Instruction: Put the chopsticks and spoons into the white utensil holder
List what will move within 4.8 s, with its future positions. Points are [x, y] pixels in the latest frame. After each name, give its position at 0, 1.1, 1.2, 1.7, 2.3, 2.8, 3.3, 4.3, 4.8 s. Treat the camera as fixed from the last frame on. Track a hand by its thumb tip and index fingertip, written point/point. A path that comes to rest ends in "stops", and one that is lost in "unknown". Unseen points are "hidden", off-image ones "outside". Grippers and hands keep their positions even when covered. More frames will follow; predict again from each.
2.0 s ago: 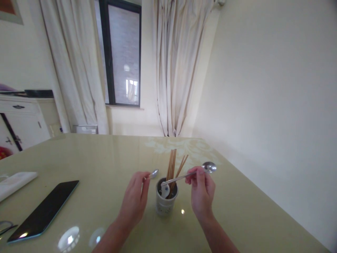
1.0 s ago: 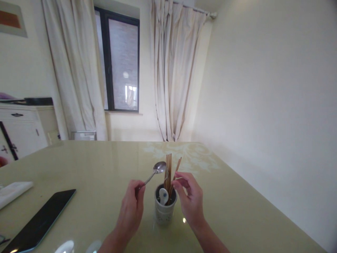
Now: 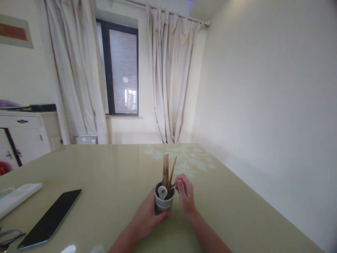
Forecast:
white utensil holder: [164, 200] [198, 175] [198, 175] [199, 177] stops
large metal spoon: [174, 186] [210, 169] stops
left hand: [169, 212]/[167, 187] [163, 202]/[163, 184] [163, 202]/[162, 183] [163, 210]/[167, 194] [165, 225]/[175, 211] [162, 223]/[169, 216] [162, 223]/[169, 217] [160, 205]/[154, 219] [160, 203]/[152, 217]
right hand: [178, 180]/[175, 186] [193, 171]/[199, 170] [192, 170]/[199, 170] [154, 198]/[154, 182] [151, 207]/[148, 203] [148, 212]/[145, 208] [149, 211]/[144, 209] [206, 167]/[209, 166] [194, 166]/[211, 171]

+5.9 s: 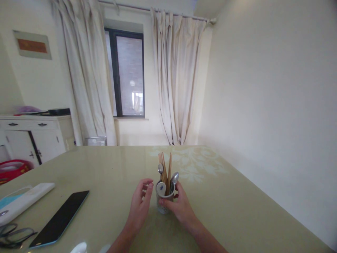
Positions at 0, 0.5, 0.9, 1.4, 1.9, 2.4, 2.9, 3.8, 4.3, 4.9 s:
white utensil holder: [164, 200] [159, 209] [160, 209] [155, 216] [154, 216] [156, 213] [158, 206] stops
small metal spoon: [161, 171] [153, 177] [167, 185] stops
bundle of wooden chopsticks: [165, 175] [165, 175] [158, 177] [152, 184] [150, 186] [150, 184] [120, 159] [131, 200] [137, 202] [142, 194]
left hand: [152, 183]/[152, 183] [152, 184]/[153, 184] [154, 186]/[159, 190] [154, 185]/[156, 181] [156, 187]/[158, 185] [155, 185]/[156, 185] [126, 153]/[126, 152] [145, 186]/[140, 191] [140, 187]/[140, 182] [143, 196]/[147, 185]
right hand: [160, 200]/[166, 183] [153, 212]/[159, 187] [152, 215]/[159, 186] [149, 225]/[156, 187] [149, 227]/[164, 179] [151, 220]/[156, 187] [153, 211]/[161, 184] stops

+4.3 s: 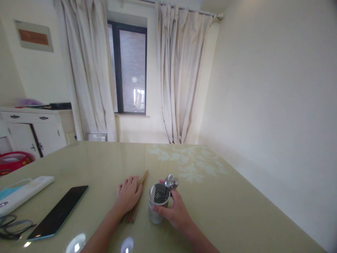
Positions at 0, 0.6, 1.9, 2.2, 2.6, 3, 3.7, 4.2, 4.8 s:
large metal spoon: [173, 185] [173, 185] [173, 185] [173, 185] [173, 185] [173, 185] [173, 185] [160, 189] [171, 185]
small metal spoon: [169, 182] [169, 182] [169, 182] [169, 182] [169, 182] [169, 182] [169, 182] [157, 188] [166, 184]
white ceramic spoon: [153, 193] [153, 193] [123, 188] [125, 187] [131, 187] [133, 186] [123, 190] stops
bundle of wooden chopsticks: [136, 198] [141, 190] [130, 202] stops
left hand: [140, 184]/[140, 179] [142, 193]/[146, 182] [127, 168]/[128, 167] [128, 178]/[130, 172] [134, 180]/[134, 183] [141, 179]/[145, 176] [166, 197]/[165, 191] [162, 194]/[158, 194] [166, 199]/[160, 178]
right hand: [152, 209]/[160, 182] [153, 209]/[161, 183] [153, 208]/[160, 184] [154, 208]/[161, 182] [153, 209]/[161, 184] [151, 212]/[159, 184] [152, 212]/[151, 191] [153, 208]/[155, 193] [166, 192]/[161, 191]

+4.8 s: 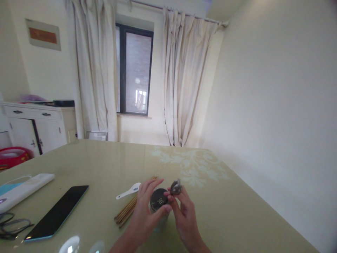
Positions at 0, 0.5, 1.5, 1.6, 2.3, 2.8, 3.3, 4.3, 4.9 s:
white utensil holder: [160, 209] [170, 216] stops
large metal spoon: [175, 189] [194, 179] [177, 185] [177, 185] [172, 188] [172, 186] [164, 181] [130, 181] [130, 181]
small metal spoon: [174, 187] [195, 179] [177, 184] [177, 184] [172, 187] [170, 187] [162, 181] [131, 180] [131, 180]
left hand: [169, 203]/[163, 181] [166, 198]/[166, 184] [157, 188]/[156, 190] [156, 187]/[155, 189] [146, 196]/[153, 189] [156, 190]/[159, 187] [149, 178]/[149, 180] [119, 181]/[117, 187] [118, 183]/[117, 186]
right hand: [170, 196]/[164, 194] [198, 178]/[198, 176] [187, 181]/[185, 183] [188, 180]/[185, 184] [185, 181]/[183, 183] [184, 180]/[182, 174] [182, 182]/[179, 174] [181, 182]/[180, 178] [180, 182]/[179, 178]

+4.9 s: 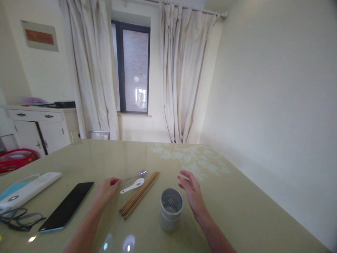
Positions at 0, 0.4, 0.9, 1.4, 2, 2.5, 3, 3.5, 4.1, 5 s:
wooden chopstick: hidden hidden hidden hidden hidden hidden hidden [150, 183] [178, 190] [175, 186]
left hand: [122, 180]/[121, 183] [121, 183]/[121, 184] [121, 185]/[122, 185] [122, 186]/[123, 186] [150, 196]/[153, 186] [144, 190]/[148, 187] [142, 192]/[145, 190] [145, 192]/[146, 195] [163, 202]/[170, 197] [146, 191]/[147, 193]
right hand: [180, 176]/[180, 173] [180, 176]/[180, 173] [180, 177]/[179, 174] [179, 177]/[179, 175] [184, 178]/[174, 177] [184, 221]/[170, 184] [178, 234]/[168, 185] [172, 229]/[167, 183] [174, 195]/[168, 192] [174, 182]/[173, 180]

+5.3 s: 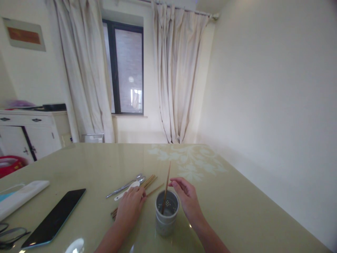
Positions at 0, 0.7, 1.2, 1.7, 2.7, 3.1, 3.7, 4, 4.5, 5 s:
wooden chopstick: [147, 195] [168, 184] [195, 176] [175, 186] [172, 187] stops
wooden chopstick: hidden hidden hidden hidden [157, 185] [176, 180] [179, 184] [173, 188] stops
wooden chopstick: hidden hidden hidden hidden hidden hidden [143, 192] [149, 190] [187, 174] [184, 184]
left hand: [142, 197]/[144, 199] [154, 193]/[159, 188] [139, 193]/[142, 191] [141, 195]/[141, 196] [154, 190]/[157, 188] [153, 190]/[157, 190] [139, 195]/[140, 196] [148, 191]/[149, 194] [142, 190]/[146, 190] [135, 193]/[136, 195]
right hand: [173, 180]/[169, 181] [173, 178]/[170, 181] [206, 168]/[202, 163] [176, 180]/[176, 178] [175, 179]/[172, 184] [182, 173]/[180, 176] [180, 176]/[178, 180] [179, 176]/[174, 184] [196, 168]/[194, 170] [189, 173]/[185, 171]

